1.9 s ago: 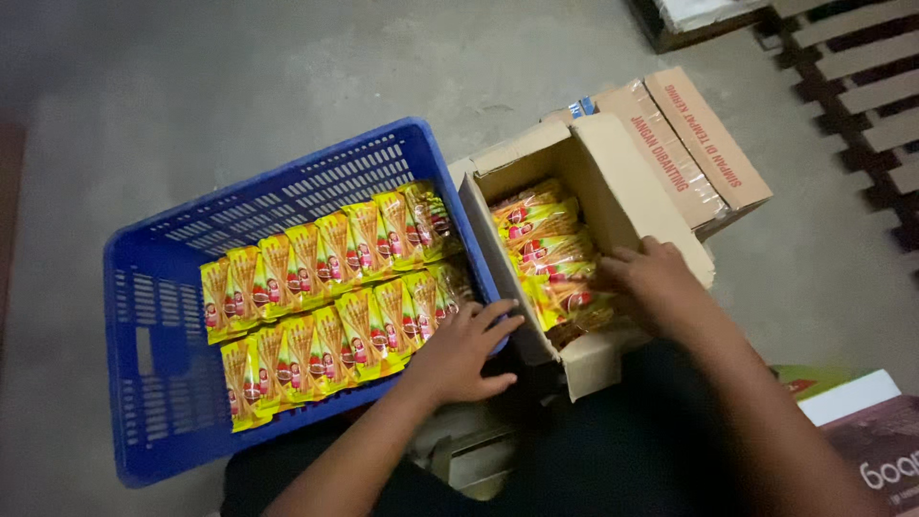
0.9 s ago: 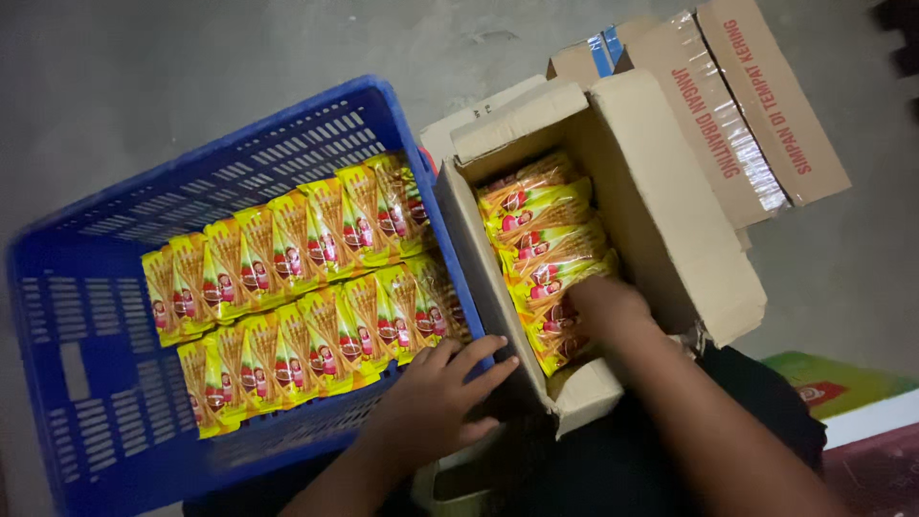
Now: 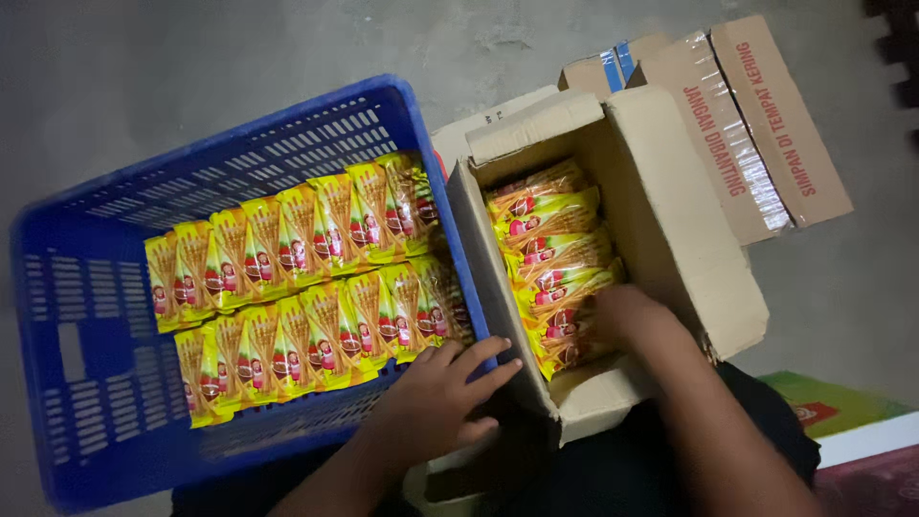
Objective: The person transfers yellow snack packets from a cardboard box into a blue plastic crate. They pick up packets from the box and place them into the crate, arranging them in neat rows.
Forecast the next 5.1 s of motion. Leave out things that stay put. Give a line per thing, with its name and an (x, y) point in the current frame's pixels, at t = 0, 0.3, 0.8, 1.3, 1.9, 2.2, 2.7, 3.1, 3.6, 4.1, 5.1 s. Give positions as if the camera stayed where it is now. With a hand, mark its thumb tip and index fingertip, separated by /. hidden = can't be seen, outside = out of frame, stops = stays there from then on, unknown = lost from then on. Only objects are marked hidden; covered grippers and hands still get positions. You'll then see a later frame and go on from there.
yellow snack packet: (569, 293) (567, 290) (556, 290) (561, 325) stops
yellow snack packet: (327, 333) (327, 333) (327, 333) (327, 333) (327, 333) (327, 333) (330, 336) (346, 322) (335, 319) (290, 398) (583, 456)
left hand: (493, 424)/(515, 365) (488, 425)/(514, 365) (486, 428)/(511, 370) (472, 415)/(467, 389) (319, 391)/(317, 376) (297, 374)/(291, 396) (340, 369)/(296, 322) (337, 354)/(329, 302) (332, 352)/(321, 340) (301, 427)/(278, 395) (495, 495)/(498, 405)
right hand: (602, 325)/(605, 326) (578, 343)/(594, 326) (577, 336)/(586, 283) (578, 331)/(578, 326) (515, 396)/(513, 348) (503, 388)/(503, 326) (537, 340)/(525, 331) (502, 412)/(517, 337) (491, 409)/(498, 342) (476, 426)/(474, 352) (641, 444)/(615, 403)

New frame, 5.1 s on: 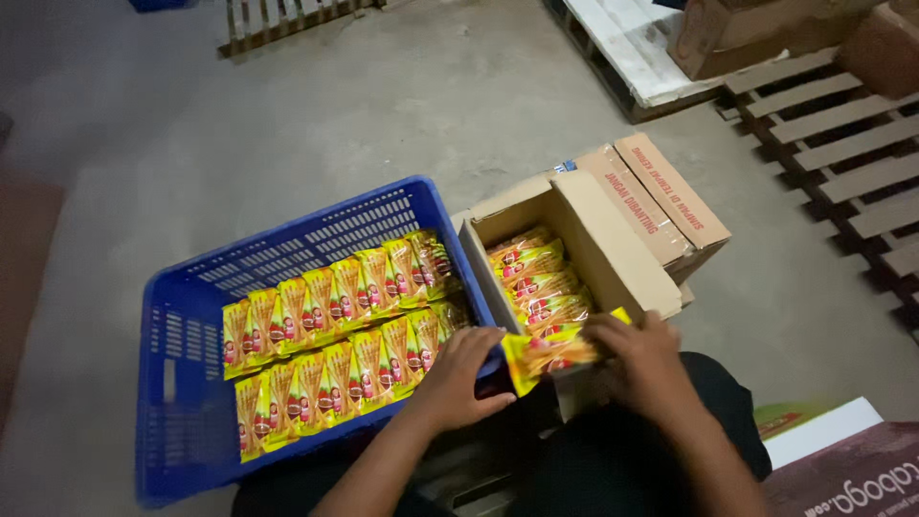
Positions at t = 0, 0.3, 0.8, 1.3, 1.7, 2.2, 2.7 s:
yellow snack packet: (563, 349) (594, 268) (524, 241) (514, 256) (515, 251) stops
left hand: (511, 399)/(506, 334) (514, 401)/(523, 342) (515, 387)/(521, 339) (516, 386)/(522, 339) (517, 384)/(522, 340) stops
right hand: (609, 368)/(584, 336) (623, 277)/(615, 262) (549, 253)/(531, 230) (526, 295)/(517, 234) (499, 276)/(500, 241) (526, 272)/(520, 239) (563, 356)/(559, 341)

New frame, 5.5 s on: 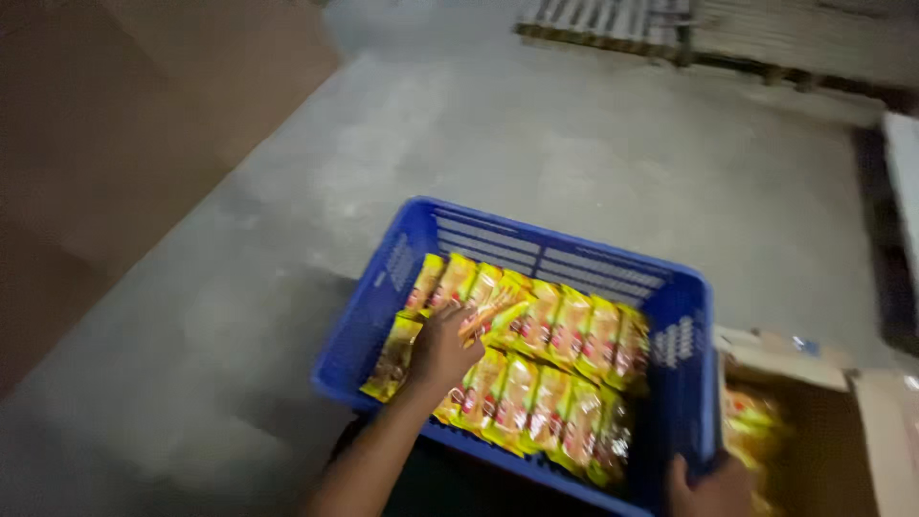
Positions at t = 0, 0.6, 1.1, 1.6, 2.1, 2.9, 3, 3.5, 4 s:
yellow snack packet: (485, 314) (657, 507) outside (864, 495) (751, 435) (757, 434) (752, 432) (761, 440) (761, 440)
left hand: (478, 342)/(474, 310) (612, 516)/(641, 483) outside/(720, 493) outside outside outside outside outside outside/(716, 504)
right hand: (678, 455)/(712, 465) outside/(691, 471) outside (860, 514)/(865, 497) (776, 460)/(759, 433) (709, 421)/(779, 430) (706, 423)/(776, 430) (732, 457)/(766, 444) outside

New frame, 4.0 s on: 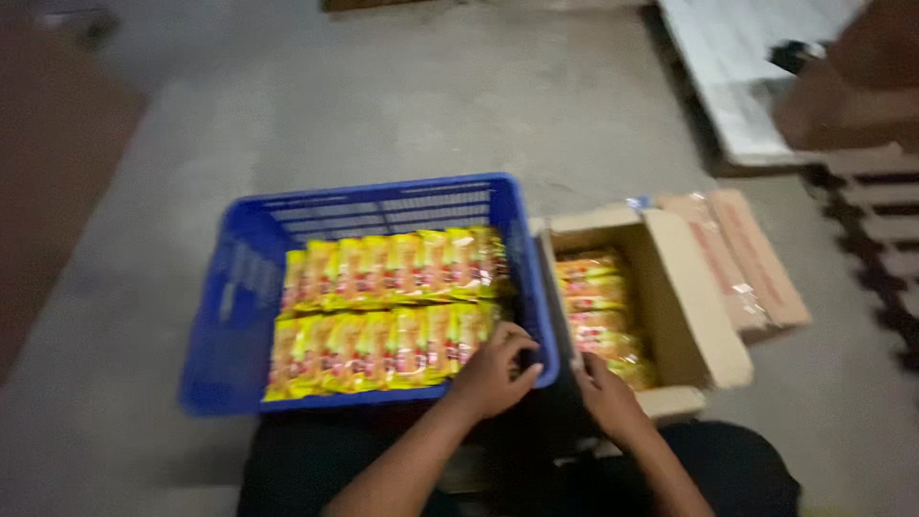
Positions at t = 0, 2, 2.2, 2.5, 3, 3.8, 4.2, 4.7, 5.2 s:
yellow snack packet: (317, 274) (320, 268) (309, 267) (359, 296) (511, 383) (647, 335) (596, 323) (595, 321) (601, 317)
left hand: (539, 369)/(539, 349) (327, 287)/(310, 268) (304, 285)/(298, 276) (346, 329)/(344, 313) (485, 406)/(490, 377) (540, 422)/(565, 375) (540, 419)/(569, 380) (549, 416)/(574, 375) (555, 419)/(578, 376)

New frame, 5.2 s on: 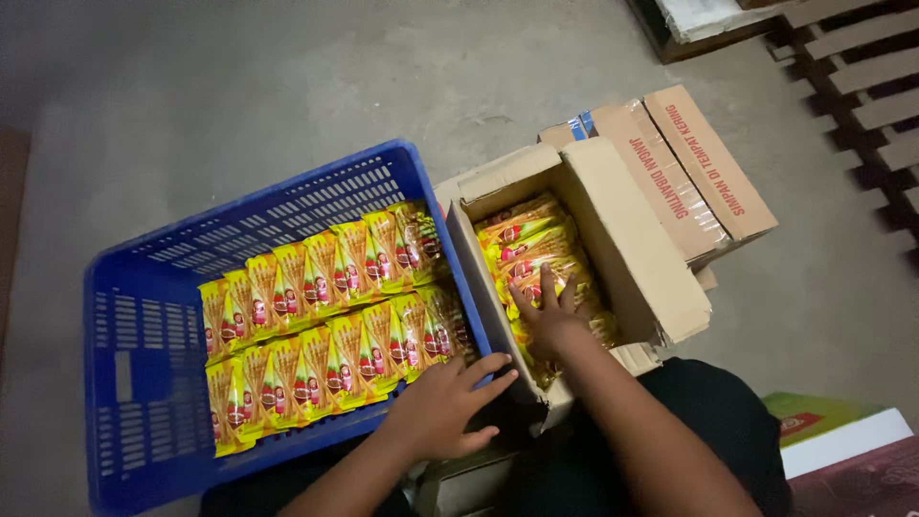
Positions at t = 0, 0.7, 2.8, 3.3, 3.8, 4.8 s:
yellow snack packet: (264, 294) (264, 294) (243, 292) (257, 288) (184, 331) (475, 435)
left hand: (499, 431)/(516, 374) (489, 434)/(511, 380) (256, 309)/(234, 298) (263, 312)/(242, 304) (184, 346)/(159, 345) (442, 484)/(451, 437)
right hand: (541, 344)/(513, 285) (544, 302)/(536, 277) unknown

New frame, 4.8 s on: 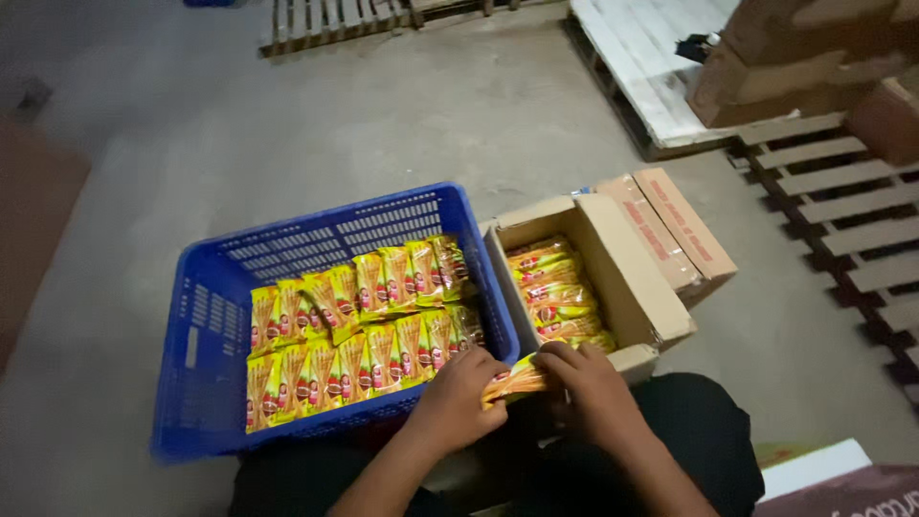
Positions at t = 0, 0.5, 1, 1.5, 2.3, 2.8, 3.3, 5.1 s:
yellow snack packet: (524, 376) (624, 319) (565, 317) (564, 322) (566, 322) (567, 323) (563, 325) hidden
left hand: (501, 403)/(508, 372) (519, 392)/(532, 356) (521, 387)/(530, 359) (525, 389)/(531, 360) (529, 391)/(532, 362) (529, 389)/(534, 361) (525, 388)/(529, 361) (318, 305)/(302, 307)
right hand: (559, 399)/(533, 366) (661, 343)/(660, 315) (590, 321)/(584, 315) (546, 331)/(582, 302) (556, 342)/(592, 302) (556, 334)/(588, 338) (546, 333)/(578, 321) unknown

